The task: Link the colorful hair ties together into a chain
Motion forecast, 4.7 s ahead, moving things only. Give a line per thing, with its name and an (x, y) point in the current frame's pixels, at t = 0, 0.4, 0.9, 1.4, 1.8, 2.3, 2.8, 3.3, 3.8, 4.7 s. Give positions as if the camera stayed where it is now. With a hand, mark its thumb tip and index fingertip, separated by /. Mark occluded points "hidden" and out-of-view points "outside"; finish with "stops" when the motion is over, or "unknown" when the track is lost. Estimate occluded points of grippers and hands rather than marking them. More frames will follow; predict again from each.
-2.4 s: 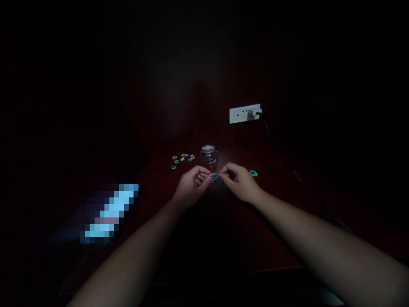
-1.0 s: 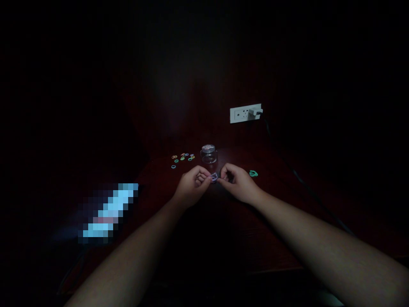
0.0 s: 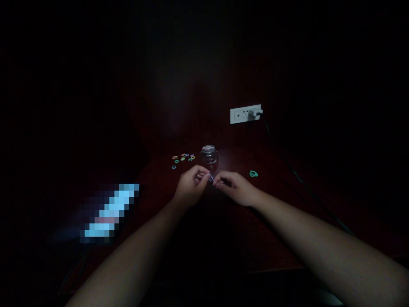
purple hair tie: (212, 179) (216, 177) (216, 177) (216, 177) (215, 176) (221, 173) (220, 173) (220, 173) (216, 178) (216, 181)
left hand: (210, 177)/(210, 175) (213, 179)/(213, 178) (213, 179)/(213, 179) (214, 179)/(213, 179) (211, 177)/(212, 177) (204, 181)/(206, 179) (203, 182)/(206, 181) (193, 172)/(199, 168) (211, 182)/(215, 178) (213, 184)/(215, 184)
right hand: (216, 185)/(215, 187) (221, 177)/(218, 178) (223, 176)/(218, 178) (223, 180)/(220, 179) (223, 178)/(222, 180) (226, 172)/(226, 173) (224, 173)/(224, 174) (224, 173)/(224, 175) (221, 178)/(221, 179) (220, 180)/(220, 182)

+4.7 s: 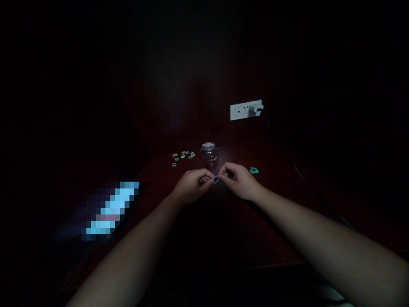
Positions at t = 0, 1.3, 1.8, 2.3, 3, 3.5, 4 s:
purple hair tie: (216, 178) (216, 179) (215, 179) (205, 171) (211, 172) stops
left hand: (213, 182)/(215, 182) (212, 180)/(213, 180) (211, 178)/(212, 178) (203, 172)/(204, 171) (208, 175)/(208, 174) stops
right hand: (220, 177)/(220, 179) (222, 182)/(226, 182) (223, 184)/(226, 183) (223, 181)/(227, 180) (216, 189)/(209, 180) (217, 188)/(208, 175) (217, 185)/(209, 179)

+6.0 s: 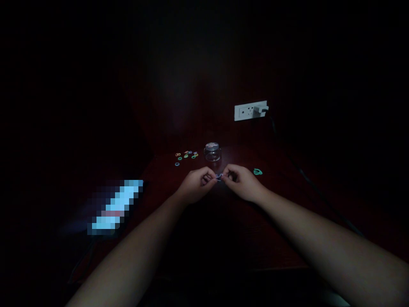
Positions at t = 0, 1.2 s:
purple hair tie: (219, 177) (213, 170)
left hand: (217, 181)/(216, 181) (210, 172)/(210, 173)
right hand: (223, 178)/(224, 181) (219, 198)/(226, 197)

